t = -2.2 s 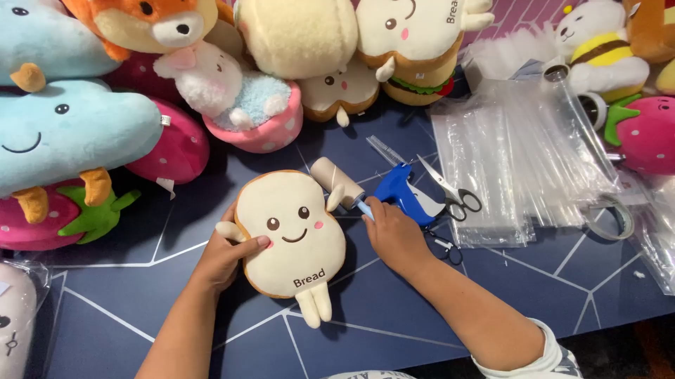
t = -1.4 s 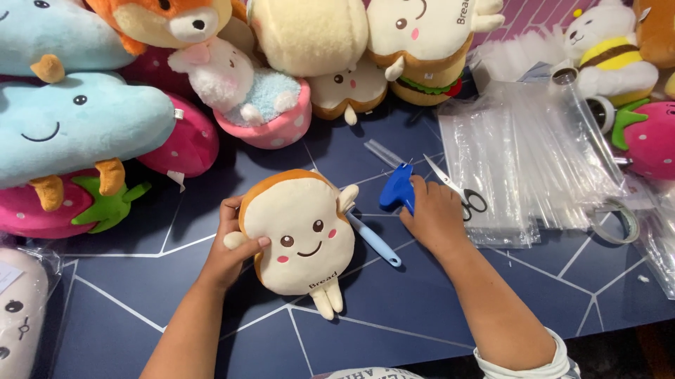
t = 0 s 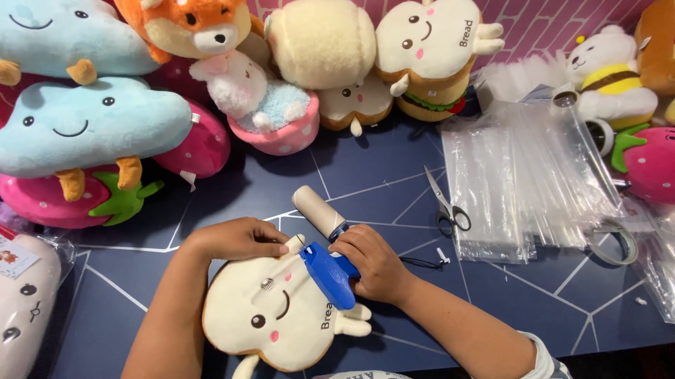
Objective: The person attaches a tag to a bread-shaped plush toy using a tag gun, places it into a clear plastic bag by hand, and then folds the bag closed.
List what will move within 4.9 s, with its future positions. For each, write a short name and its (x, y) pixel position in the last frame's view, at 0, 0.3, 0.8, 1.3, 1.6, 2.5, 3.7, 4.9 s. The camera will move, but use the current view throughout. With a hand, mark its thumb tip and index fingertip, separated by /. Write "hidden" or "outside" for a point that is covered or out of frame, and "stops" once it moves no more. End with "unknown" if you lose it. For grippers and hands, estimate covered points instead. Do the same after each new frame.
bread-shaped plush toy: (269, 307) (277, 310) (281, 299) (285, 295) (284, 296) (312, 298) (313, 307) (315, 299)
blue tag gun: (330, 274) (343, 252) (554, 130) (557, 73) (554, 70) (389, 186) (349, 201) (341, 212)
small printed paper tag: hidden hidden hidden hidden hidden (334, 225) (313, 232) (316, 236)
left hand: (285, 252)/(294, 252) (296, 252)/(290, 247) (296, 246)/(288, 241) (296, 247)/(286, 242) (296, 248)/(284, 242) (312, 245)/(312, 237) (315, 263)/(310, 253) (304, 245)/(303, 242)
right hand: (348, 263)/(328, 245) (353, 248)/(346, 227) (519, 142)/(529, 134) (537, 82)/(543, 81) (539, 83)/(543, 89) (375, 214)/(353, 189) (323, 217)/(324, 214) (328, 234)/(328, 226)

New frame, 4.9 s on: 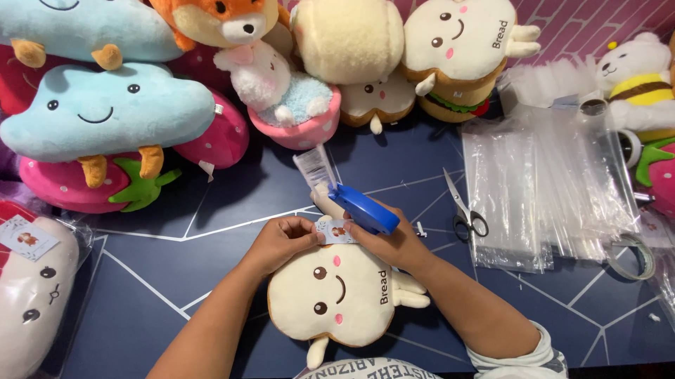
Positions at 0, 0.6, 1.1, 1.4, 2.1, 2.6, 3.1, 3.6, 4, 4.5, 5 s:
blue tag gun: (365, 210) (365, 210) (369, 265) (368, 267) (363, 269) (357, 266) (355, 264) (354, 265) (353, 265) (351, 256) (354, 262)
small printed paper tag: (335, 232) (338, 232) (340, 229) (343, 231) (344, 227) (347, 228) (340, 217) (341, 220) (344, 218) (343, 219) (350, 222)
left hand: (322, 240)/(320, 236) (322, 239)/(310, 231) (325, 238)/(321, 223) (331, 240)/(327, 224) (329, 239)/(323, 225) (326, 233)/(327, 226) (325, 235)/(325, 224) (325, 237)/(327, 230) (326, 236)/(328, 230) (324, 234)/(320, 222) (327, 241)/(324, 234)
right hand: (349, 231)/(350, 223) (354, 223)/(353, 204) (404, 251)/(367, 237) (405, 254)/(364, 242) (401, 254)/(369, 240) (386, 249)/(367, 230) (369, 245)/(351, 214) (354, 247)/(346, 213) (341, 255)/(344, 213) (364, 240)/(353, 212) (359, 241)/(363, 242)

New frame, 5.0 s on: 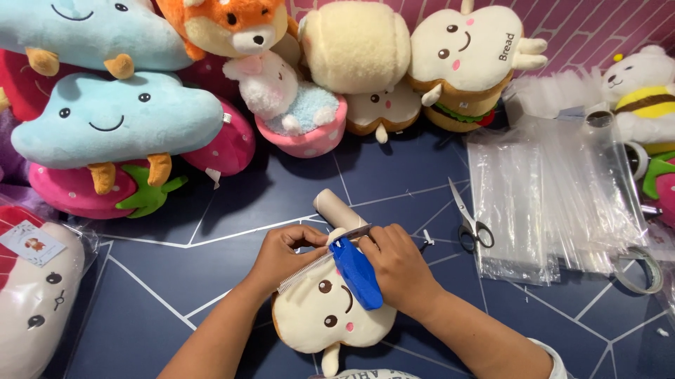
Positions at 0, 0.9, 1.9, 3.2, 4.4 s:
blue tag gun: (356, 273) (355, 272) (378, 269) (405, 252) (413, 207)
small printed paper tag: (353, 232) (352, 233) (353, 235) (338, 235) (334, 244)
left hand: (330, 250)/(327, 244) (330, 251)/(326, 240) (339, 256)/(334, 247) (324, 250)/(318, 235) (325, 245)/(332, 213)
right hand: (362, 251)/(366, 253) (363, 252)/(362, 252) (400, 288)/(360, 242) (403, 278)/(387, 268) (412, 228)/(421, 191)

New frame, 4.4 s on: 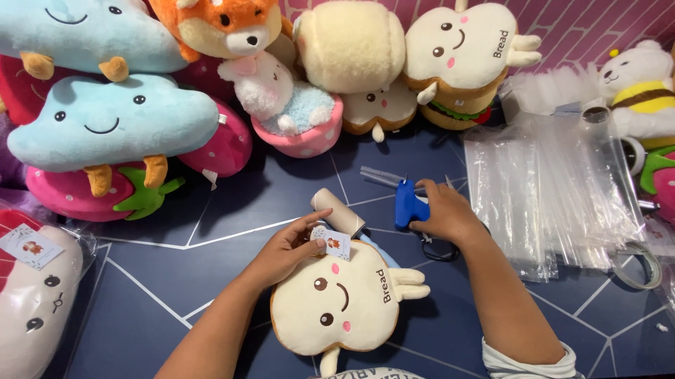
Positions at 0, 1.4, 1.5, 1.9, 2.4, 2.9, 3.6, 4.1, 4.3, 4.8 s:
bread-shaped plush toy: (334, 298) (346, 290) (334, 284) (335, 279) (354, 275) (360, 262) (342, 280) stops
blue tag gun: (411, 205) (427, 218) stops
small printed paper tag: (332, 243) (398, 268) (387, 284) (387, 283) (407, 278) (411, 255) (393, 273) stops
clear plastic bag: hidden hidden hidden (555, 194) (582, 165) (655, 143) (347, 180) (330, 166) (341, 180) (317, 176)
left hand: (323, 245)/(330, 213) (326, 275)/(324, 229) (311, 262)/(312, 214) (317, 238)/(322, 209) (332, 238)/(334, 221) (337, 222)/(337, 205) (349, 198)/(336, 178) (295, 191)/(277, 161) (227, 175)/(215, 160) (154, 168)/(139, 145)
right hand: (411, 226)/(419, 189) (388, 318)/(393, 268) (393, 312)/(390, 272) (496, 195)/(535, 183) (596, 194)/(606, 177) (655, 194)/outside (374, 232)/(387, 168) (408, 200)/(409, 177) (460, 176)/(466, 146) (448, 176)/(464, 136)

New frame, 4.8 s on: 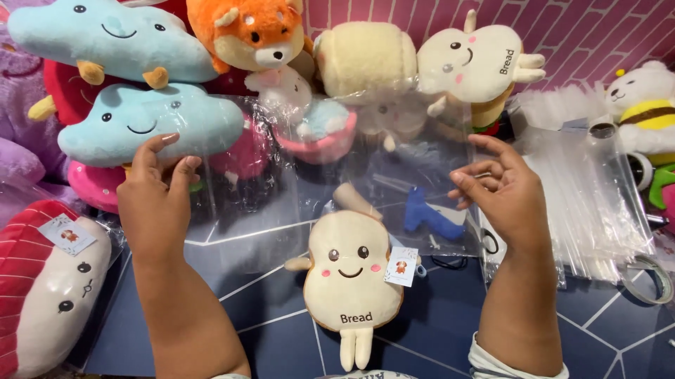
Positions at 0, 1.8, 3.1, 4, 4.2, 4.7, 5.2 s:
bread-shaped plush toy: (352, 272) (354, 294) (391, 314) (364, 238) (369, 235) (351, 253) (363, 297)
small printed paper tag: (401, 266) (388, 238) (451, 303) (422, 287) (407, 284) (360, 329) (324, 369)
clear plastic bag: (332, 174) (217, 278) (257, 259) (248, 246) (251, 246) (244, 250) (263, 249)
left hand: (189, 160)/(177, 140) outside (301, 282)/(293, 281) (316, 292)/(303, 243) (328, 289)/(297, 238) (314, 285)/(305, 249) (305, 287)/(323, 260)
right hand: (454, 176)/(469, 140) (369, 320)/(343, 294) (410, 307)/(401, 257) (396, 249)/(394, 210) (391, 235)/(412, 199) (425, 229)/(403, 245) (361, 247)/(352, 214)

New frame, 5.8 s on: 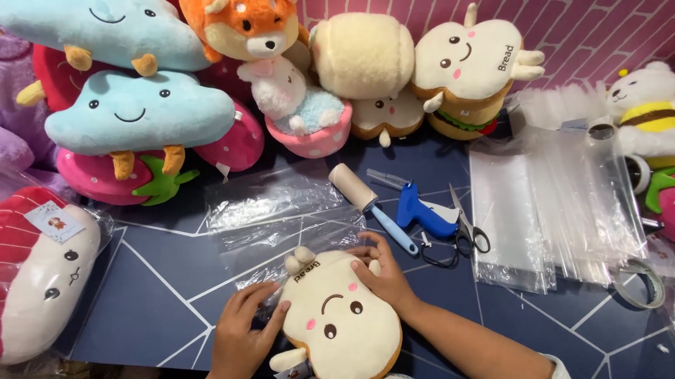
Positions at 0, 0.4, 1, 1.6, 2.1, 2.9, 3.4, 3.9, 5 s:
bread-shaped plush toy: (341, 316) (336, 319) (309, 304) (317, 273) (318, 242) (305, 251) (309, 252) (309, 255) (303, 242)
small printed paper tag: (294, 372) hidden hidden hidden hidden hidden hidden hidden (337, 303)
clear plastic bag: (285, 234) (270, 243) (278, 238) (292, 249) (289, 243) (304, 256) (316, 238) (311, 246) (320, 256)
left hand: (285, 305)/(274, 288) (282, 340)/(281, 334) (271, 321)/(268, 320) (303, 344)/(298, 342) (271, 316)/(275, 301) (297, 316)/(270, 275) (281, 308)/(271, 291) (286, 309)/(262, 309) (324, 357)/(317, 303)
right hand: (354, 262)/(359, 238) (390, 330)/(360, 266) (357, 342)/(358, 266) (346, 316)/(369, 268) (355, 295)/(377, 239) (352, 280)/(363, 264) (346, 295)/(363, 237) (345, 304)/(359, 249) (376, 264)/(405, 248)

